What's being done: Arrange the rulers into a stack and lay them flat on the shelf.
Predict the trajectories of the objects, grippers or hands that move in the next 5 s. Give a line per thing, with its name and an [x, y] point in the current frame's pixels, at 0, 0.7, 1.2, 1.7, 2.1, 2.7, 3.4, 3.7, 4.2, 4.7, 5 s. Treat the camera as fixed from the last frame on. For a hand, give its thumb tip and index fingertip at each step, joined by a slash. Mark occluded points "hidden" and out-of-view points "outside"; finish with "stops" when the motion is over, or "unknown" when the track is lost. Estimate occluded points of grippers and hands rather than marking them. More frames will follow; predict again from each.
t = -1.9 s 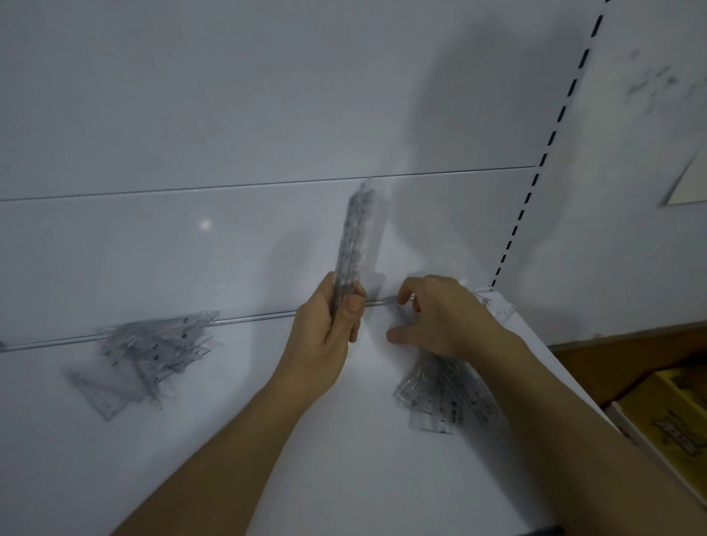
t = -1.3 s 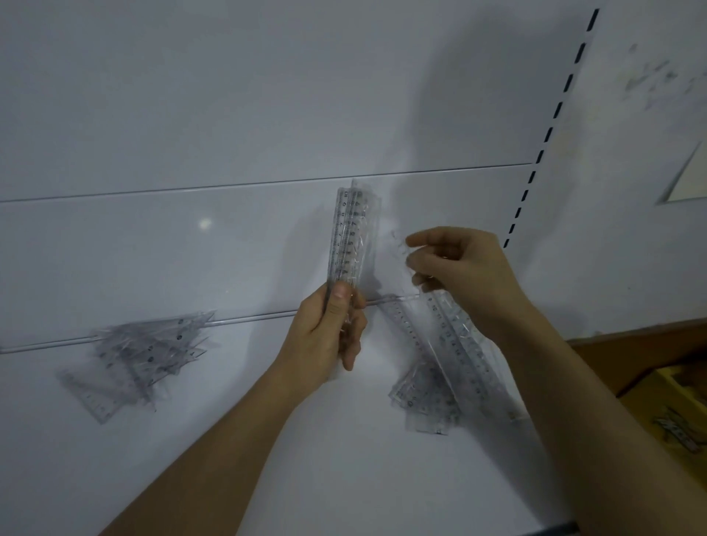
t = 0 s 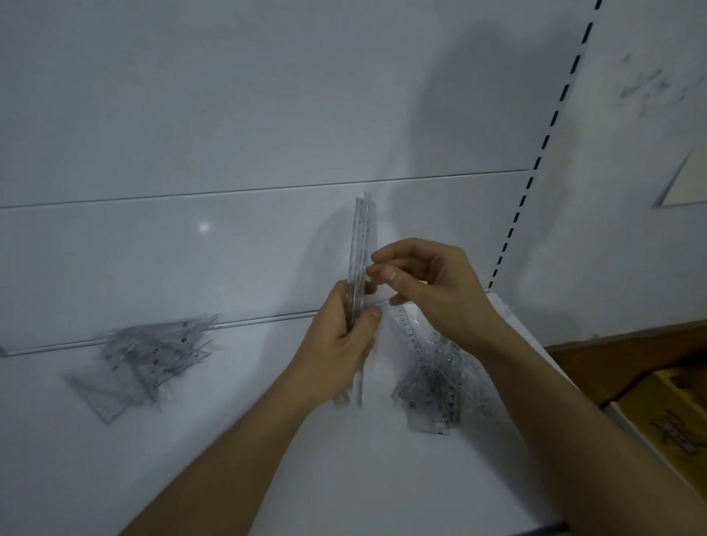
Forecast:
stack of clear straight rulers: [356, 287] [342, 277] [376, 290] [336, 270] [337, 274] [355, 291] [368, 299] [335, 274] [340, 275] [344, 278] [345, 281]
clear straight ruler: [433, 354] [435, 339] [383, 308] hidden hidden hidden hidden hidden hidden hidden hidden
clear straight ruler: hidden hidden hidden [420, 353] [432, 345] [451, 274] [377, 301] hidden hidden hidden hidden
clear straight ruler: hidden hidden hidden hidden hidden hidden hidden hidden [408, 356] [401, 355] [361, 321]
left hand: [376, 304]/[380, 290] [343, 278]/[356, 300] [375, 296]/[381, 312] [361, 289]/[356, 276] [358, 282]/[358, 290] [364, 284]/[374, 315] [376, 292]/[395, 313] [351, 284]/[353, 305] [348, 281]/[358, 298] [356, 282]/[362, 307] [358, 283]/[362, 314]
right hand: [386, 271]/[378, 263] [399, 290]/[397, 280] [400, 257]/[410, 238] [381, 287]/[391, 271] [385, 319]/[394, 298] [448, 235]/[399, 225] [389, 265]/[393, 243] [421, 328]/[389, 323] [390, 354]/[379, 351] [376, 299]/[373, 293] [394, 264]/[395, 259]

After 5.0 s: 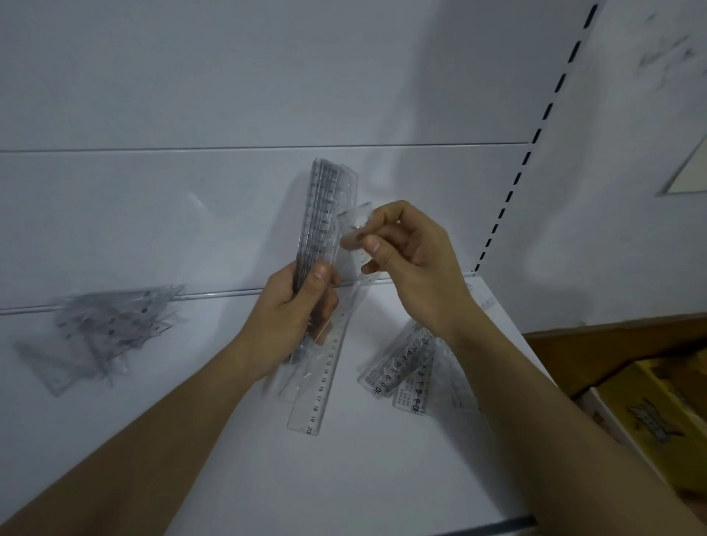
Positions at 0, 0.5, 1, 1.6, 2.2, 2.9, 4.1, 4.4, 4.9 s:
stack of clear straight rulers: [314, 256] [295, 237] [324, 264] [278, 229] [280, 230] [329, 246] [289, 239] [286, 242] [294, 243]
clear straight ruler: [329, 301] [398, 213] [343, 269] hidden hidden hidden hidden hidden hidden
clear stencil ruler: hidden [344, 347] [344, 347] [337, 355] [340, 334] [361, 254] hidden hidden hidden
clear numbered ruler: [323, 359] [323, 359] [323, 359] [323, 359] [323, 359] [323, 359] outside [295, 450] [314, 274]
left hand: [328, 260]/[331, 293] [307, 234]/[319, 267] [336, 263]/[354, 289] [311, 254]/[305, 263] [297, 239]/[309, 254] [344, 271]/[330, 272] [328, 267]/[308, 276] [322, 262]/[310, 280] [339, 294]/[316, 267]
right hand: [368, 241]/[369, 235] [436, 201]/[441, 199] [361, 235]/[365, 234] [352, 354]/[329, 344] [315, 345]/[303, 342] [391, 220]/[406, 214] outside/[269, 484] [303, 404]/[290, 392] [339, 178]/[337, 191]

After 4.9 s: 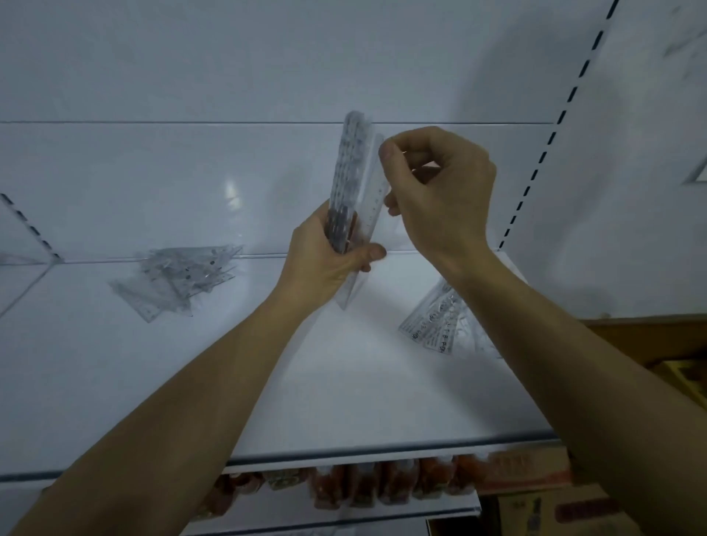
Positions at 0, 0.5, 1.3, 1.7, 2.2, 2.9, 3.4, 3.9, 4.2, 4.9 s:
stack of clear straight rulers: [344, 204] [359, 214] [348, 206] [351, 210] [347, 196] [338, 198] [362, 213] [353, 206] [343, 204] [367, 226]
clear straight ruler: hidden hidden [424, 243] [379, 227] hidden hidden hidden hidden hidden hidden
clear ruler with bold numbers: [440, 301] [440, 301] [440, 301] [440, 301] [434, 297] [414, 232] [382, 229] hidden hidden hidden
clear straight ruler: hidden hidden hidden hidden [428, 294] [428, 294] [428, 294] [421, 295] [417, 257] [400, 227]
left hand: [380, 250]/[361, 226] [378, 250]/[369, 244] [362, 215]/[367, 234] [361, 212]/[382, 235] [366, 215]/[365, 221] [360, 211]/[364, 224] [378, 226]/[381, 238] [370, 234]/[370, 225] [361, 222]/[364, 221] [384, 232]/[398, 245]
right hand: [391, 142]/[387, 154] [427, 297]/[382, 256] [408, 226]/[402, 224] [392, 189]/[393, 185] [427, 319]/[409, 301] [399, 216]/[402, 209] [392, 201]/[401, 207] [412, 315]/[399, 300] [394, 261]/[388, 256] [410, 192]/[418, 185]

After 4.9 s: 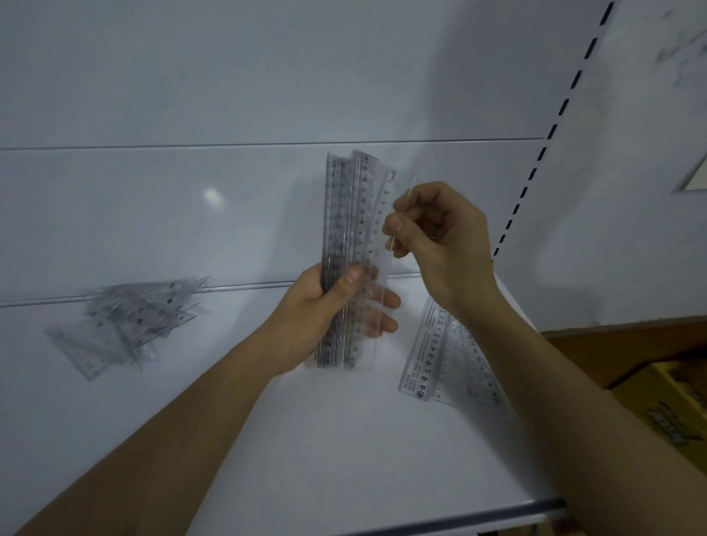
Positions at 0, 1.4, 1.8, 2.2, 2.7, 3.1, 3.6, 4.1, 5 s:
stack of clear straight rulers: [342, 260] [331, 242] [344, 259] [341, 246] [357, 264] [355, 264] [347, 262] [340, 260] [353, 264]
clear ruler with bold numbers: [428, 345] [391, 236] [365, 260] hidden hidden hidden hidden hidden hidden
clear numbered ruler: [475, 356] [475, 356] [475, 356] [475, 356] [475, 356] [440, 355] [433, 325] [382, 250] hidden
clear stencil ruler: hidden [456, 353] [456, 353] [456, 353] [452, 350] [422, 359] [425, 350] stops
left hand: [361, 268]/[378, 278] [353, 261]/[363, 249] [362, 272]/[376, 276] [365, 272]/[372, 259] [380, 280]/[390, 276] [375, 281]/[386, 275] [367, 274]/[378, 270] [360, 266]/[378, 259] [385, 278]/[385, 267]
right hand: [390, 220]/[398, 212] [393, 229]/[388, 212] [381, 235]/[387, 219] [409, 294]/[403, 278] [463, 366]/[439, 357] [448, 366]/[403, 356] [426, 339]/[423, 331] [388, 218]/[383, 196] [474, 332]/[496, 275]

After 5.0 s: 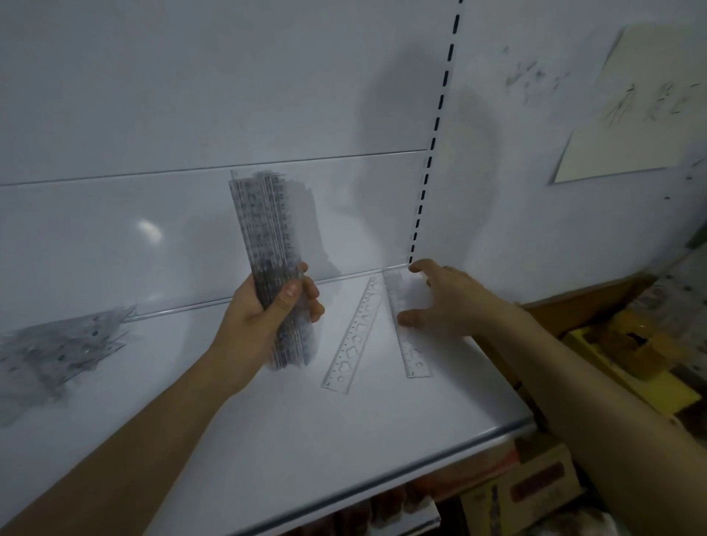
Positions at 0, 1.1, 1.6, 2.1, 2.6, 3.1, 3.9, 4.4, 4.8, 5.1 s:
stack of clear straight rulers: [274, 271] [277, 277] [275, 272] [276, 275] [283, 278] [282, 281] [288, 275] [305, 310] [326, 331] [326, 333]
clear straight ruler: [407, 324] [298, 269] hidden hidden hidden hidden hidden hidden hidden hidden
clear stencil ruler: [355, 335] [355, 335] [374, 333] [444, 322] [409, 293] [308, 265] hidden hidden hidden hidden
left hand: [302, 278]/[306, 271] [298, 279]/[314, 274] [299, 287]/[307, 275] [307, 282]/[310, 277] [303, 282]/[313, 278] [300, 285]/[312, 273] [319, 303]/[312, 265] [245, 299]/[252, 282] [243, 288]/[255, 285] [260, 287]/[263, 295]
right hand: [397, 319]/[412, 268] [308, 275]/[316, 270] [377, 310]/[402, 265] [433, 305]/[435, 270] [407, 269]/[406, 248] [310, 258]/[312, 249] [245, 257]/[257, 226] [274, 325]/[288, 308] [283, 362]/[285, 339] [306, 349]/[290, 283]

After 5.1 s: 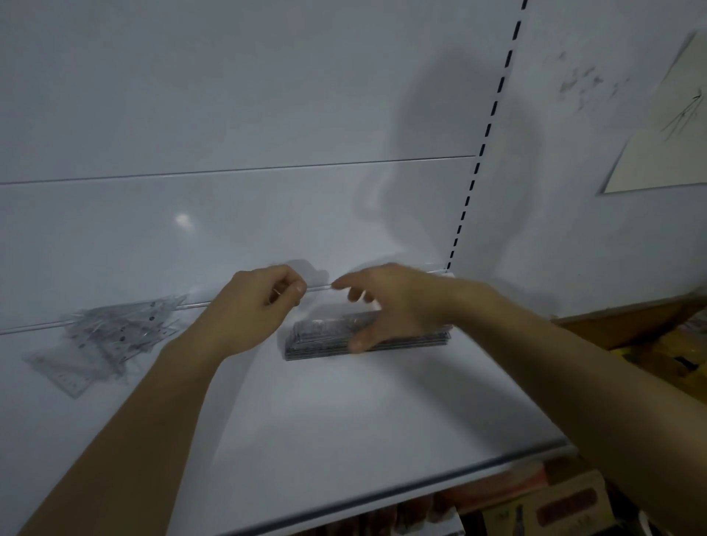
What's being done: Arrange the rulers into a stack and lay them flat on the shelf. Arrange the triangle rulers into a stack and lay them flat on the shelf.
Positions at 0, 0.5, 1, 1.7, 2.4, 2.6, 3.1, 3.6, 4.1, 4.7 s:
stack of clear straight rulers: [367, 334] [366, 333] [368, 334] [326, 318] [323, 321] [321, 321] [342, 322] stops
clear triangle ruler: hidden hidden hidden hidden hidden hidden hidden hidden [83, 338] [65, 338]
left hand: [305, 284]/[307, 292] [311, 359]/[310, 337] [292, 361]/[293, 341] [265, 351]/[266, 319] [258, 352]/[264, 321] [256, 353]/[261, 326] [266, 350]/[267, 325] [216, 347]/[234, 287] [23, 349]/[49, 317] [31, 336]/[51, 323]
right hand: [348, 348]/[333, 282] [426, 348]/[405, 312] [432, 345]/[429, 328] [392, 330]/[386, 311] [394, 324]/[391, 312] [391, 329]/[388, 314] [411, 328]/[412, 316] [382, 337]/[368, 285] [139, 341]/[154, 313] [104, 351]/[109, 327]

